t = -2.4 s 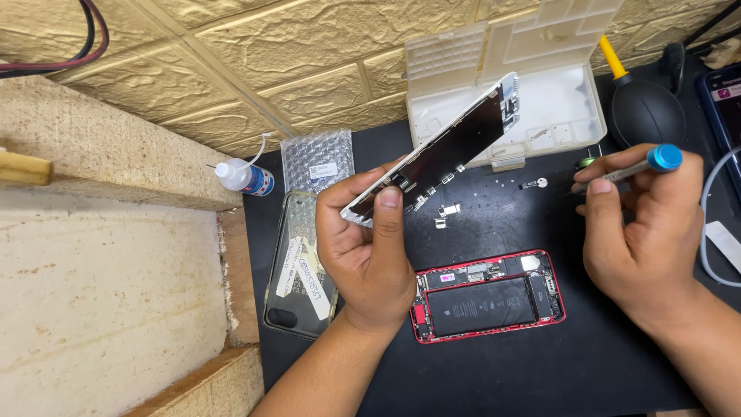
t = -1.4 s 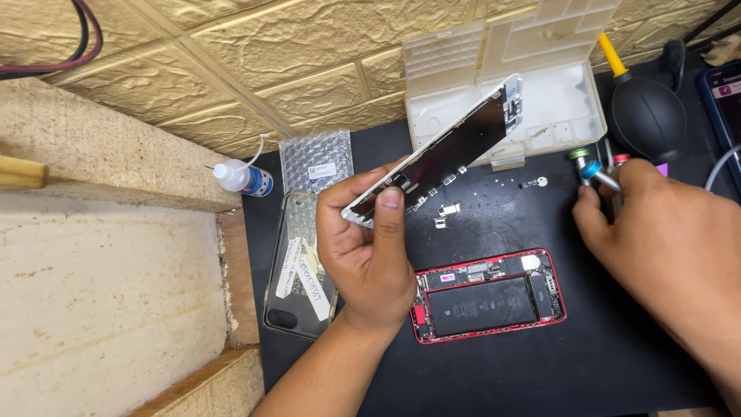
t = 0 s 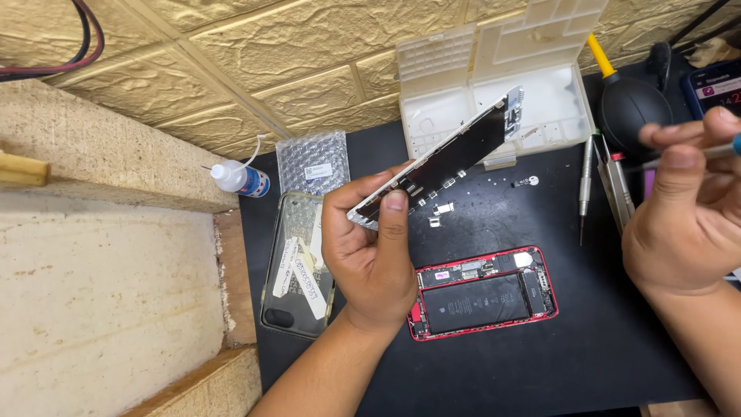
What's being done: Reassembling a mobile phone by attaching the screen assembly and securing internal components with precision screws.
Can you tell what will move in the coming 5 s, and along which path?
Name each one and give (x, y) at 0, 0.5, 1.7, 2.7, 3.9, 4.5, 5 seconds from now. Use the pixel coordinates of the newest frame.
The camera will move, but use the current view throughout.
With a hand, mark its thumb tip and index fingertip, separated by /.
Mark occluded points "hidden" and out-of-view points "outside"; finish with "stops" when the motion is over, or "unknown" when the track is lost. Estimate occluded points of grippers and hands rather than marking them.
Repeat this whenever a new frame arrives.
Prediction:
white-framed phone screen assembly: (441, 161) (441, 161) (444, 161) (446, 163) (520, 222) (543, 254) (522, 260)
blue-capped precision screwdriver: (697, 155) (660, 131) (636, 157) (585, 159) (670, 252) (661, 281) (652, 268)
left hand: (394, 197)/(383, 183) (393, 198)/(382, 184) (396, 198)/(384, 184) (397, 199)/(386, 184) (478, 235)/(479, 220) (506, 259)/(524, 256) (502, 258)/(523, 255)
right hand: (687, 148)/(721, 120) (652, 120)/(657, 126) (635, 148)/(720, 98) (584, 156)/(634, 96) outside/(697, 241) (692, 276)/(669, 269) (675, 268)/(672, 257)

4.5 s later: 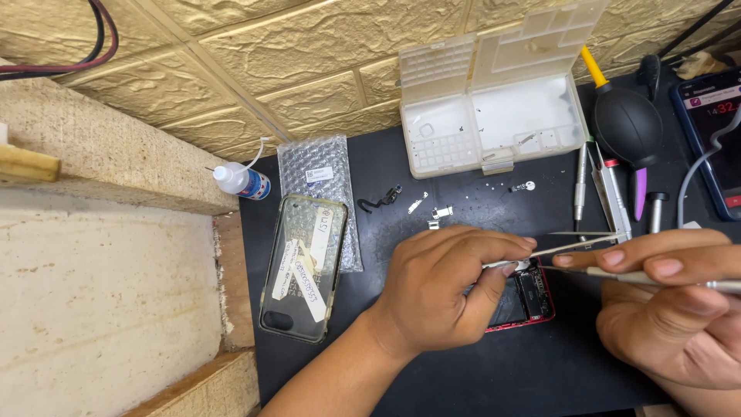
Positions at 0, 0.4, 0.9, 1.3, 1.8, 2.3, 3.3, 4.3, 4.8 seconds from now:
white-framed phone screen assembly: (542, 253) (521, 259) (527, 227) (513, 214) (513, 216) (514, 216) (491, 190) (474, 176) (475, 172)
blue-capped precision screwdriver: (654, 279) (646, 267) (645, 244) (669, 259) (559, 269) (544, 267) (547, 227) (622, 182) (593, 172)
left hand: (505, 257)/(523, 254) (501, 257)/(522, 253) (487, 241)/(501, 230) (478, 230)/(487, 216) (477, 233)/(485, 218) (479, 232)/(488, 220) (449, 217)/(451, 206) (434, 204)/(430, 189) (432, 201)/(428, 185)
right hand: (684, 274)/(662, 268) (667, 267)/(664, 257) (717, 262)/(672, 236) (688, 267)/(665, 262) (546, 281)/(534, 266) (548, 280)/(529, 260) (548, 237)/(533, 215) (603, 179)/(648, 143) (571, 175)/(640, 127)

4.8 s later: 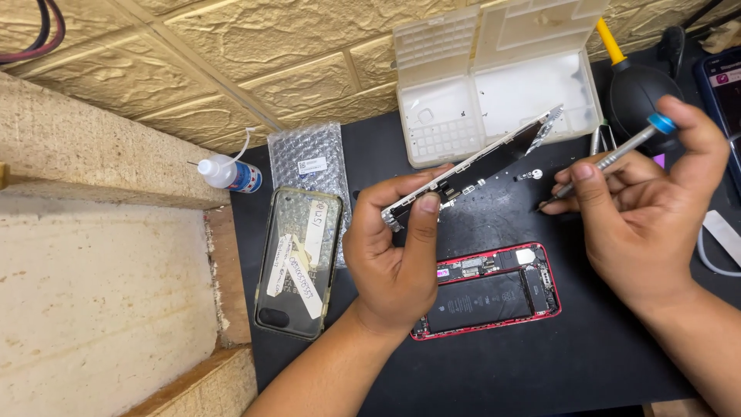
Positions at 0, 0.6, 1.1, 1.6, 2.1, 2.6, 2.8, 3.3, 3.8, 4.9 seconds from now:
white-framed phone screen assembly: (475, 167) (478, 169) (477, 170) (477, 170) (477, 171) (480, 170) (480, 170) (479, 170) (474, 169) (522, 224)
blue-capped precision screwdriver: (606, 162) (602, 162) (602, 161) (602, 161) (607, 158) (607, 160) (608, 160) (608, 160) (622, 162) (627, 153)
left hand: (428, 199)/(424, 182) (430, 201)/(427, 184) (430, 201)/(425, 185) (428, 201)/(424, 185) (429, 201)/(425, 185) (432, 203)/(428, 186) (432, 203)/(428, 186) (431, 203)/(426, 187) (426, 201)/(422, 185) (488, 226)/(492, 211)
right hand: (581, 166)/(660, 112) (578, 165)/(652, 112) (579, 164)/(652, 110) (582, 161)/(655, 109) (593, 160)/(661, 110) (591, 160)/(662, 111) (593, 161)/(663, 113) (594, 162)/(664, 113) (611, 163)/(698, 112) (595, 160)/(608, 141)

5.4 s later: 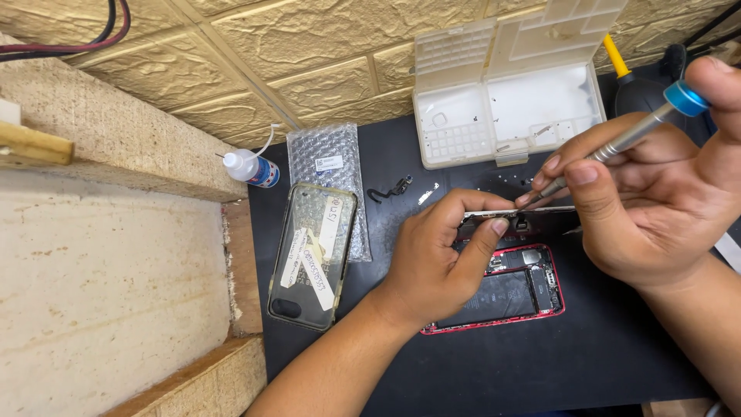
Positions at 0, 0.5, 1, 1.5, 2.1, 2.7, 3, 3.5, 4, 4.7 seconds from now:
white-framed phone screen assembly: (534, 220) (533, 219) (533, 221) (532, 221) (520, 207) (457, 154) (450, 149) (456, 153) (456, 152) (455, 146)
blue-capped precision screwdriver: (608, 152) (594, 151) (590, 163) (582, 161) (682, 167) (660, 151) (676, 133) (671, 127) (672, 125) (605, 162)
left hand: (499, 222)/(503, 206) (498, 222)/(504, 206) (500, 222)/(503, 210) (498, 222)/(504, 208) (487, 213)/(492, 197) (408, 185)/(398, 171) (403, 185)/(393, 172) (407, 186)/(397, 172) stops
right hand: (576, 157)/(694, 71) (560, 171)/(664, 77) (554, 182)/(662, 107) (560, 184)/(648, 98) (670, 165)/(627, 182) (652, 149)/(696, 137) (663, 128)/(660, 117) (660, 122)/(658, 114) (660, 124)/(735, 106) (603, 163)/(666, 115)

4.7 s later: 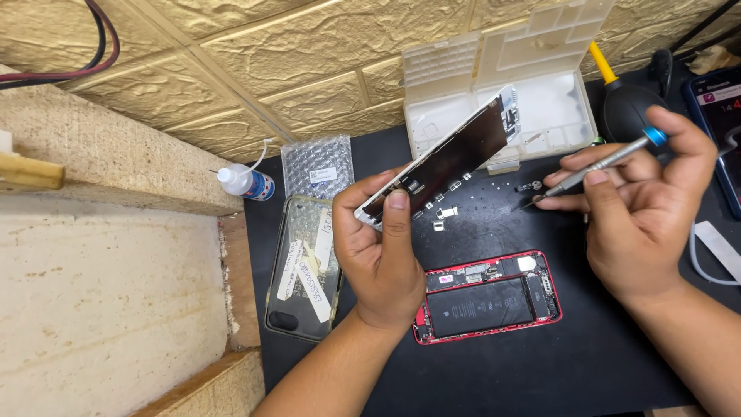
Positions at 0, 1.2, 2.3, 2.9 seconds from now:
right hand: (593, 172)/(652, 123) (583, 172)/(628, 121) (579, 170)/(627, 121) (597, 173)/(661, 124)

